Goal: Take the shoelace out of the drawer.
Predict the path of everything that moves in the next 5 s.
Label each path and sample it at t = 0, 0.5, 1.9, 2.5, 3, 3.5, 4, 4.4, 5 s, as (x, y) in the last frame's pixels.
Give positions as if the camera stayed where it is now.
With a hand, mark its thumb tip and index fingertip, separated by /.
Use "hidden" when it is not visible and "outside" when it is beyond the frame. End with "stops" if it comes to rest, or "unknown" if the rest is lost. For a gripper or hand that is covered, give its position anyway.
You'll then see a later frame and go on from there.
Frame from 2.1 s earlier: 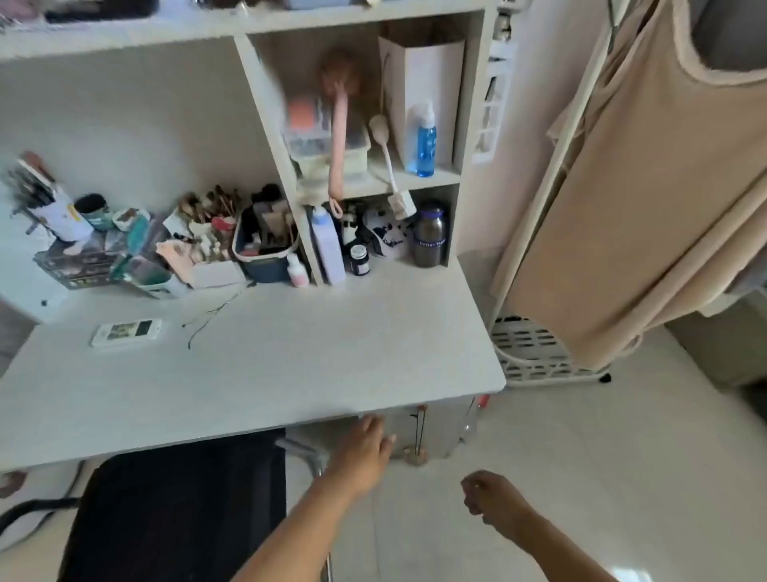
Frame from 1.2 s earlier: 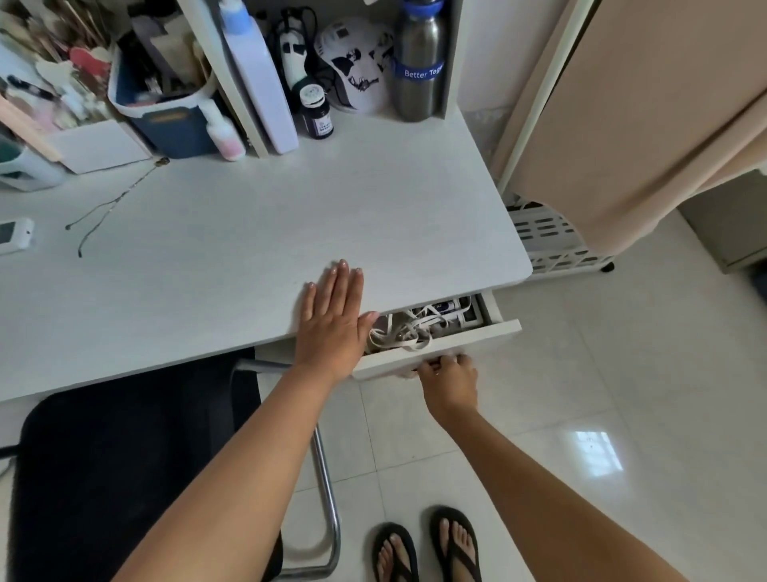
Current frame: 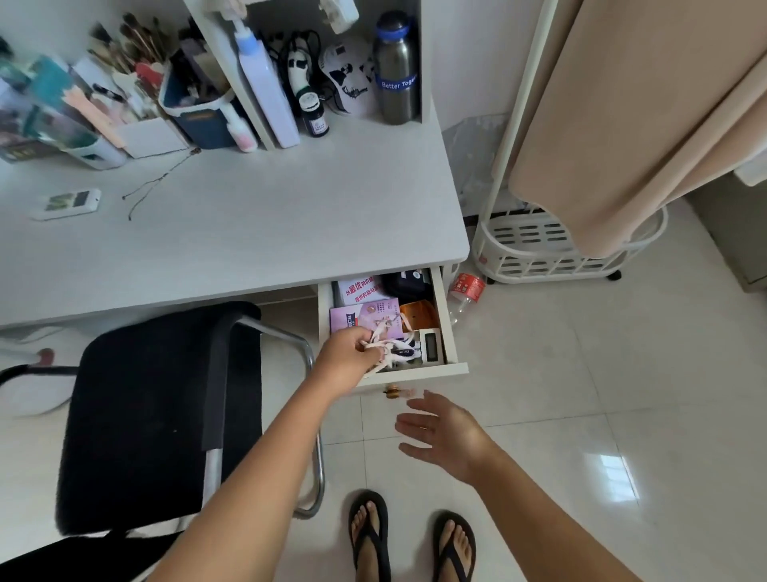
white desk drawer: (389, 334) (389, 334) (368, 278) (364, 282) (364, 282) hidden hidden hidden hidden
white shoelace: (386, 346) (392, 437) (392, 315) (380, 294) (302, 408) outside hidden hidden hidden
white shoelace: (393, 347) (410, 425) (397, 315) (386, 282) (319, 383) outside hidden hidden outside
left hand: (374, 350)/(373, 354) (377, 454)/(376, 441) (319, 257)/(346, 277) (364, 243)/(382, 251) (201, 434)/(259, 402) unknown
right hand: (419, 392)/(403, 406) (403, 424)/(384, 398) (371, 278)/(373, 283) (353, 240)/(341, 244) (312, 362)/(284, 363) outside unknown

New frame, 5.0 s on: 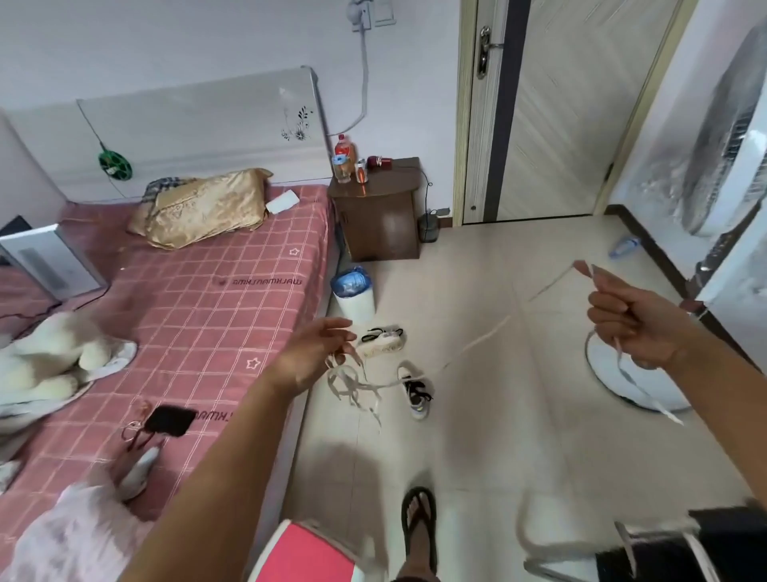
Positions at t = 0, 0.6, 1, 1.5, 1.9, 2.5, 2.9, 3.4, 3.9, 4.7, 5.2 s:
white shoelace: (350, 382) (360, 235) (406, 185) (387, 182) (371, 196) (373, 204) (427, 188) (419, 185) (395, 211) (433, 291) (428, 294)
white shoelace: (479, 338) (373, 257) (435, 202) (472, 198) (478, 205) (501, 187) (447, 154) (436, 200) (418, 231) (440, 290) (459, 299)
left hand: (334, 340)/(345, 325) (363, 184)/(372, 173) (395, 151)/(402, 141) (379, 144)/(383, 143) (361, 153)/(360, 154) (383, 154)/(380, 160) (447, 141)/(450, 151) (445, 136)/(444, 145) (403, 160)/(408, 155) (434, 287)/(433, 281) unknown
right hand: (596, 270)/(580, 261) (481, 247)/(489, 247) (430, 181)/(429, 190) (470, 185)/(470, 190) (487, 194)/(485, 198) (484, 152)/(483, 159) (452, 116)/(451, 122) (446, 144)/(439, 146) (401, 192)/(400, 197) (433, 282)/(435, 284) unknown

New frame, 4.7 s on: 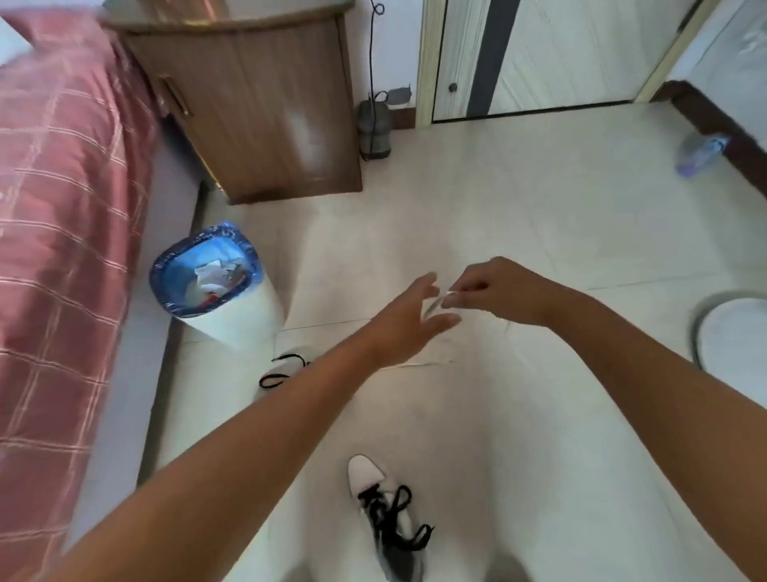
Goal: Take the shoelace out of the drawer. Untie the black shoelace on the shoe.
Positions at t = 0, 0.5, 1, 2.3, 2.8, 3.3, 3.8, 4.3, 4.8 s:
white shoelace: (431, 307) (410, 306) (393, 304) (387, 351) (387, 351) (387, 351) (402, 329) (384, 345) (369, 351)
white shoelace: (446, 300) (497, 318) (548, 336) (482, 358) (482, 358) (482, 358) (492, 364) (509, 378) (486, 378)
white sneaker with black lace: (285, 377) (285, 377) (285, 377) (321, 428) (312, 434) (322, 445) (315, 417) (315, 417) (329, 440)
white sneaker with black lace: (387, 518) (387, 518) (387, 518) (384, 504) (428, 497) (397, 463) stops

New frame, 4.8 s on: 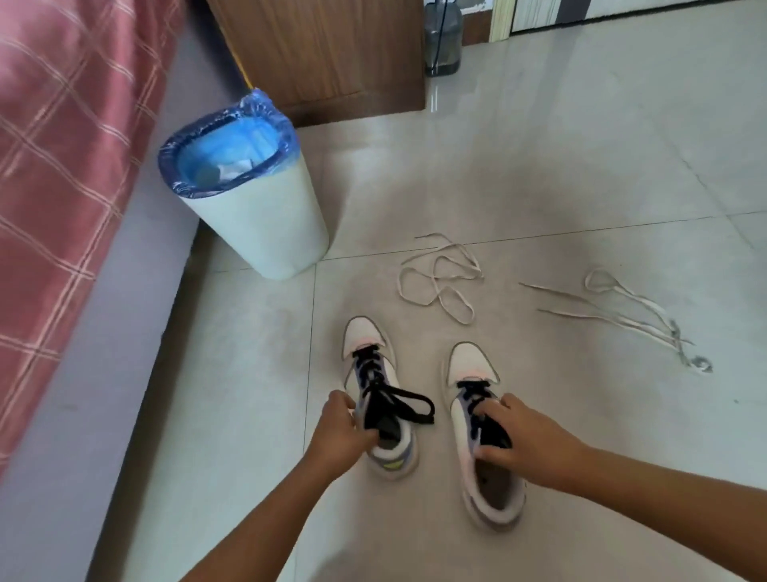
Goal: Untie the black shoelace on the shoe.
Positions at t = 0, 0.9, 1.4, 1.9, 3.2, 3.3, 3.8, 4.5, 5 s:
white sneaker with black lace: (379, 396) (386, 418) stops
black shoelace: (381, 386) (394, 406) (393, 413) (390, 402) (382, 400) (381, 400) (377, 387) (392, 395) (403, 393)
left hand: (381, 437)/(357, 412) (375, 434)/(383, 410) (386, 419)/(391, 407) (381, 428)/(383, 426) (354, 394)/(361, 394) (354, 396)/(361, 396) (358, 395)/(369, 396) (365, 398)/(369, 404) (356, 395)/(363, 399)
right hand: (469, 444)/(467, 403) (409, 385)/(402, 387) (401, 418)/(399, 400) (401, 415)/(387, 404) (401, 415)/(383, 407) (401, 417)/(389, 421) (393, 421)/(381, 425) (450, 319)/(443, 327) (539, 240)/(540, 248)

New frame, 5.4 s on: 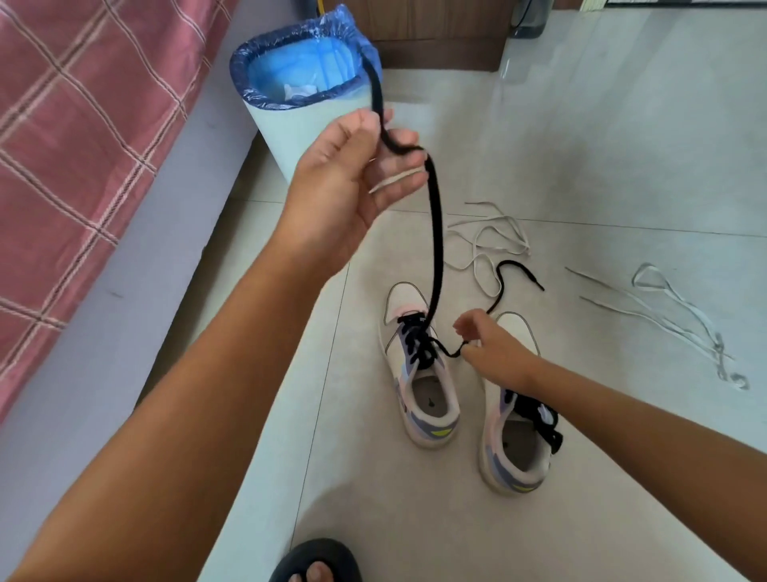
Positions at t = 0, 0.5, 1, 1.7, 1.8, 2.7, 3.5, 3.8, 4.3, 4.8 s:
white sneaker with black lace: (421, 365) (424, 363) (428, 367) (445, 365) (449, 366) (456, 353) (440, 373) (438, 370) (435, 373) (433, 374)
black shoelace: (429, 312) (421, 336) (427, 333) (434, 335) (427, 337) (450, 332) (439, 349) (436, 346) (431, 348) (417, 350)
left hand: (375, 129)/(391, 129) (420, 363)/(413, 333) (404, 355)/(408, 336) (378, 299)/(376, 320) (336, 278)/(337, 308) (435, 335)/(419, 352) (421, 359)/(411, 358) (416, 354)/(408, 359) (405, 346)/(395, 346) (381, 328)/(362, 342)
right hand: (462, 347)/(451, 326) (428, 362)/(439, 336) (450, 356)/(450, 341) (458, 365)/(452, 364) (459, 373)/(456, 373) (485, 344)/(496, 327) (452, 391)/(457, 376) stops

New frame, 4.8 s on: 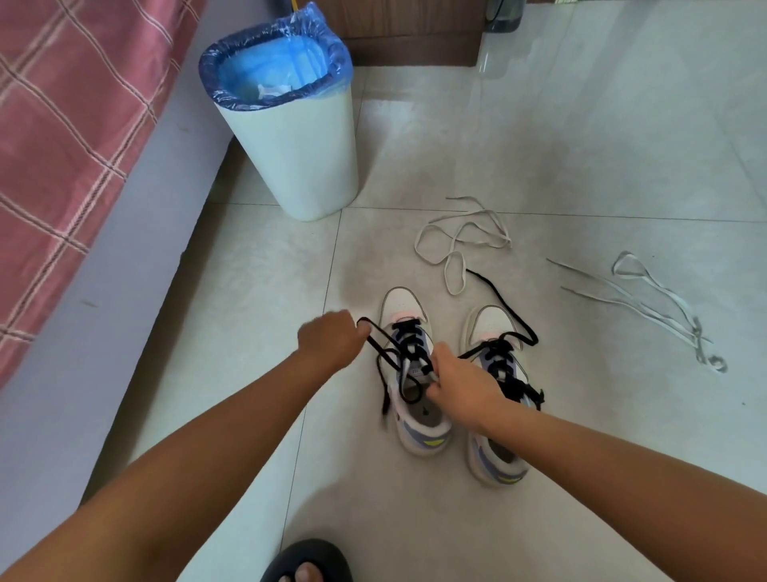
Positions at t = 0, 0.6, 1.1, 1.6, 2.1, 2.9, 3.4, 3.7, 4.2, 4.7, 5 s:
white sneaker with black lace: (415, 371) (412, 376) (412, 377) (411, 378) (404, 374) (387, 357) (376, 309) (397, 298) (394, 379) (399, 364) (396, 358)
black shoelace: (400, 347) (393, 352) (389, 352) (403, 351) (405, 356) (384, 336) (380, 289) (396, 280) (397, 357) (396, 356) (411, 340)
left hand: (363, 327)/(346, 342) (345, 339)/(315, 339) (314, 342)/(313, 351) (395, 379)/(369, 397) (387, 377)/(372, 380) (365, 372)/(368, 345) (335, 324)/(293, 264) (330, 332)/(276, 257) (379, 383)/(375, 357) (411, 443)/(391, 437) (368, 439)/(363, 419)
right hand: (435, 382)/(436, 370) (429, 388)/(432, 376) (433, 390)/(437, 378) (422, 357)/(433, 362) (434, 396)/(453, 384) (384, 378)/(404, 379) (413, 330)/(446, 298) (484, 337)/(515, 299) (402, 383)/(420, 381) (413, 371)/(418, 373) (451, 330)/(436, 316)

